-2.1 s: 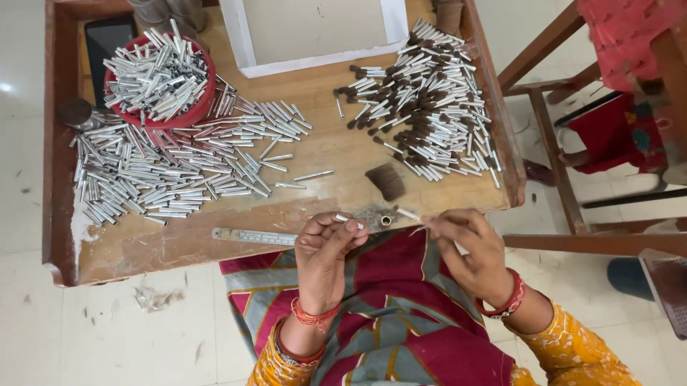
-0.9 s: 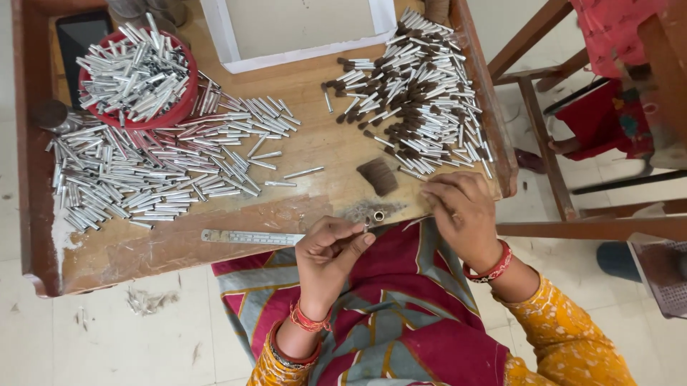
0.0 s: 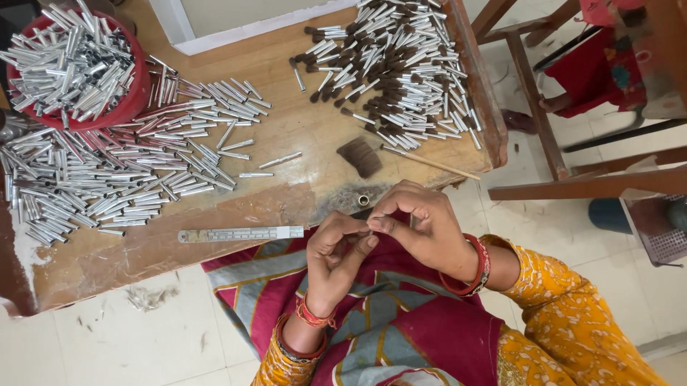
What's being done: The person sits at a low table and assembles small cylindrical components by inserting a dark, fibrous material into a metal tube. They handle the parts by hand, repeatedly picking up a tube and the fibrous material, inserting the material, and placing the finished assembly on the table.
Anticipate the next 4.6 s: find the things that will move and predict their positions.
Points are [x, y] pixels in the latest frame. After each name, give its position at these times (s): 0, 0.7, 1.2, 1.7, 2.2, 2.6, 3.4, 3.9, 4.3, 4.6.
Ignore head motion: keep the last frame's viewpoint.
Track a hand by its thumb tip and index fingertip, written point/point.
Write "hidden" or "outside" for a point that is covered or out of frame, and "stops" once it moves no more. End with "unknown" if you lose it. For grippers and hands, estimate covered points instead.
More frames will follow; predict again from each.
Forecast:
silver metal tube: [370, 226] [354, 245] [324, 239] [317, 234] [361, 172] hidden hidden hidden hidden hidden
flat bundle of brown bristles: [360, 157] [360, 157] [360, 157] [360, 157] [360, 157] [367, 156] [378, 166] [379, 167] [369, 156] [367, 158]
left hand: [376, 241]/[371, 229] [357, 256]/[345, 252] [286, 252]/[274, 234] [285, 250]/[280, 230] [292, 239]/[278, 225] [365, 160]/[353, 133] [381, 180]/[378, 140] [379, 180]/[378, 143] [374, 163]/[364, 131] [322, 195]/[309, 181]
right hand: [376, 222]/[379, 220] [365, 253]/[364, 242] [337, 248]/[328, 237] [330, 242]/[318, 233] [379, 187]/[370, 174] [426, 167]/[408, 153] [398, 197]/[394, 187] [398, 195]/[393, 186] [397, 199]/[394, 188] [403, 211]/[387, 194]

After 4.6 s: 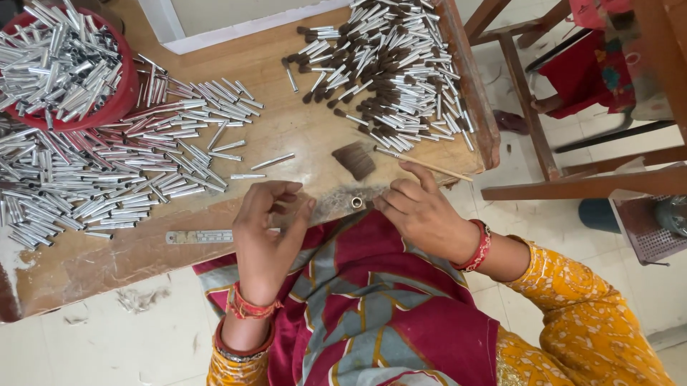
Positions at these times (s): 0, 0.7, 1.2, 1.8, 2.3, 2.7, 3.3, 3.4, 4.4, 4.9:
small brass cylinder mould: [356, 203] [356, 203] [356, 203] [365, 208] [365, 212] [361, 214] [372, 210] [370, 213] [368, 218] [375, 213]
silver metal tube: [273, 162] [273, 162] [273, 162] [273, 162] [273, 162] [273, 162] [273, 162] [271, 166] [256, 199] [256, 187]
small tuft of brown bristles: [371, 204] [374, 234] [371, 246] [375, 208] [366, 210] [361, 213] [372, 208] [369, 211] [368, 216] [375, 211]
left hand: [310, 203]/[296, 189] [368, 238]/[365, 235] [371, 246]/[376, 244] [355, 218]/[355, 201] [357, 219]/[358, 209] [354, 227]/[340, 192] [345, 218]/[344, 191] [313, 192]/[313, 180] [239, 215]/[228, 214] [252, 221]/[241, 207]
right hand: [393, 217]/[377, 200] [388, 243]/[380, 231] [388, 249]/[378, 240] [382, 208]/[377, 202] [377, 220]/[369, 205] [372, 236]/[358, 205] [376, 221]/[372, 205] stops

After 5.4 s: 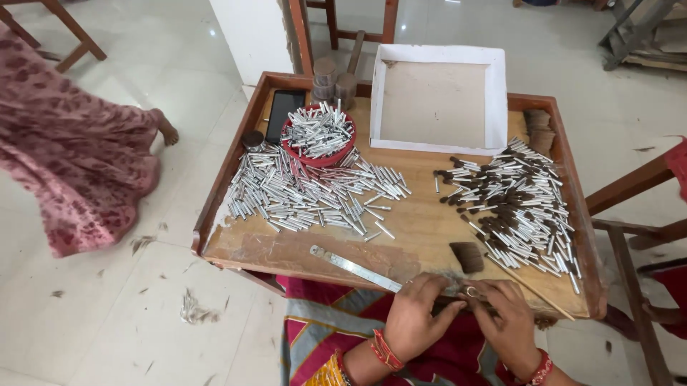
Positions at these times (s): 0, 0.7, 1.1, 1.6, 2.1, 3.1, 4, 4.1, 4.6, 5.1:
silver metal tube: [372, 237] [372, 237] [372, 237] [372, 237] [372, 237] [372, 237] [372, 237] [372, 237] [406, 273] [448, 318]
small tuft of brown bristles: [471, 291] [469, 286] [474, 289] [472, 286] [470, 286] [467, 322] [454, 325] [455, 325] [465, 322] [458, 323]
left hand: [459, 304]/[447, 283] [472, 295]/[461, 274] [475, 296]/[463, 276] [463, 292]/[467, 278] [465, 294]/[466, 281] [461, 324]/[466, 324] [453, 329]/[456, 330] [451, 329]/[455, 329] [369, 236]/[367, 231] [443, 310]/[445, 301]
right hand: [470, 299]/[466, 282] [474, 303]/[470, 280] [480, 303]/[472, 281] [476, 308]/[473, 280] [472, 293]/[469, 280] [480, 327]/[478, 318] [470, 339]/[465, 321] [472, 339]/[466, 322] [475, 331]/[470, 317] [471, 336]/[471, 322]

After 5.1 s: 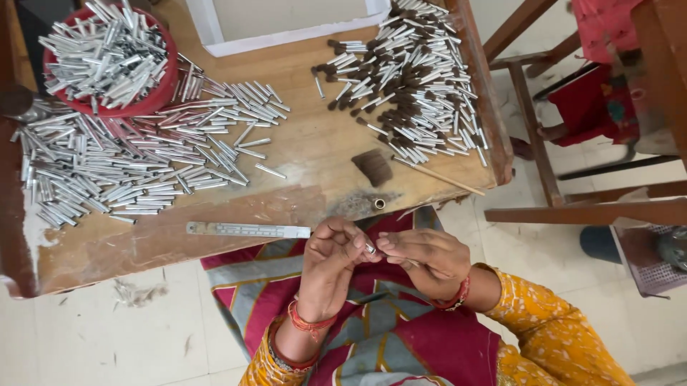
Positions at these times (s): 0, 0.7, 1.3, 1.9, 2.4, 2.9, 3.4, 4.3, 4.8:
thin wooden stick: [439, 176] [439, 176] [439, 176] [439, 176] [439, 176] [439, 176] [439, 176] [402, 211] [392, 207]
silver metal tube: [368, 248] [379, 254] [373, 239] [371, 240] [373, 239] [367, 235] [370, 233] [339, 191] [365, 198]
small tuft of brown bristles: [379, 250] [384, 254] [384, 241] [390, 244] [386, 243] [381, 236] [383, 232] hidden hidden
left hand: [361, 242]/[361, 231] [368, 244]/[367, 242] [364, 237]/[361, 234] [360, 237]/[357, 233] [364, 242]/[360, 234] [358, 239]/[355, 233] [364, 235]/[362, 231] [337, 197]/[337, 188] [364, 202]/[362, 195]
right hand: [395, 256]/[391, 246] [391, 253]/[388, 244] [392, 247]/[382, 232] [383, 265]/[379, 212] [390, 257]/[384, 234] [392, 265]/[396, 230] [395, 260]/[410, 222] [422, 225]/[409, 209] [415, 222]/[400, 208]

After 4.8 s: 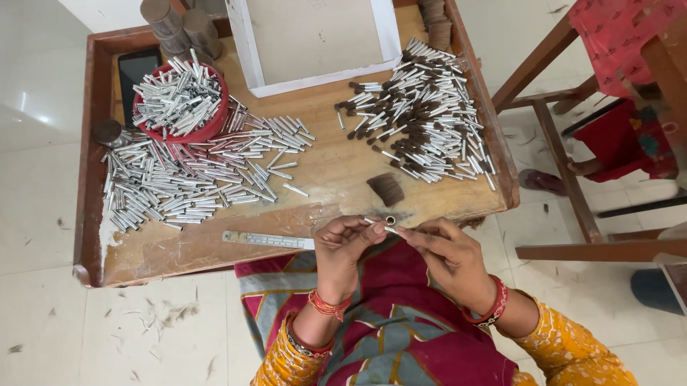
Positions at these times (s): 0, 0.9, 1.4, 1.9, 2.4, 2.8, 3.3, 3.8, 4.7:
thin wooden stick: [398, 232] [442, 194] stops
silver metal tube: [375, 223] [388, 237] [394, 243] [395, 249] [372, 256] [344, 254] [336, 251] [338, 250] [374, 267]
left hand: [372, 226]/[371, 220] [389, 246]/[383, 240] [397, 256]/[391, 247] [396, 261]/[391, 252] [369, 278]/[371, 272] [317, 262]/[307, 250] [311, 258]/[305, 242] [316, 260]/[308, 244] [380, 277]/[376, 271]
right hand: [420, 246]/[404, 231] [399, 243]/[396, 230] [397, 239]/[399, 236] [396, 246]/[400, 241] [376, 265]/[377, 260] [358, 262]/[344, 251] [352, 262]/[335, 250] [353, 263]/[336, 251] [377, 261]/[381, 261]

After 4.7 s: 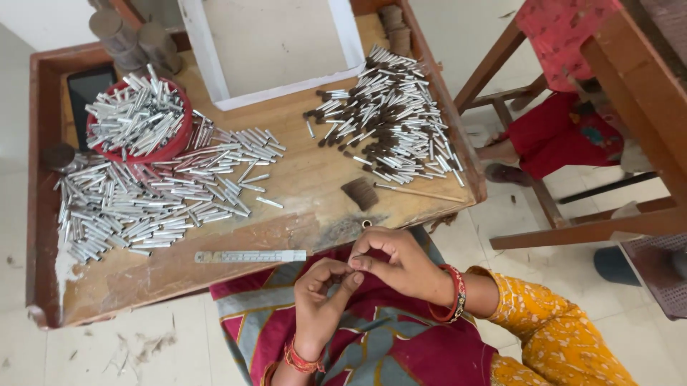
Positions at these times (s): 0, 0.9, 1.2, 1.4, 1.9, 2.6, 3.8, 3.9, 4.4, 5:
flat bundle of brown bristles: [360, 193] [366, 190] [374, 200] [375, 197] [377, 198] [365, 188] stops
small tuft of brown bristles: hidden hidden hidden hidden hidden [381, 223] [382, 261] [382, 260] [384, 229] [375, 227]
left hand: [360, 278]/[355, 273] [364, 191]/[355, 173] [373, 202]/[370, 186] [374, 202]/[368, 180] [377, 210]/[373, 177] [347, 206]/[332, 185] [381, 262]/[384, 264] [381, 262]/[385, 263] [371, 236]/[367, 222] [370, 237]/[369, 223]
right hand: [356, 263]/[360, 263] [421, 212]/[402, 198] [409, 222]/[387, 208] [408, 225]/[389, 212] [394, 225]/[388, 216] [393, 231]/[386, 219] [394, 265]/[387, 255] [396, 262]/[388, 255] [393, 228]/[389, 225] [382, 238]/[377, 221]

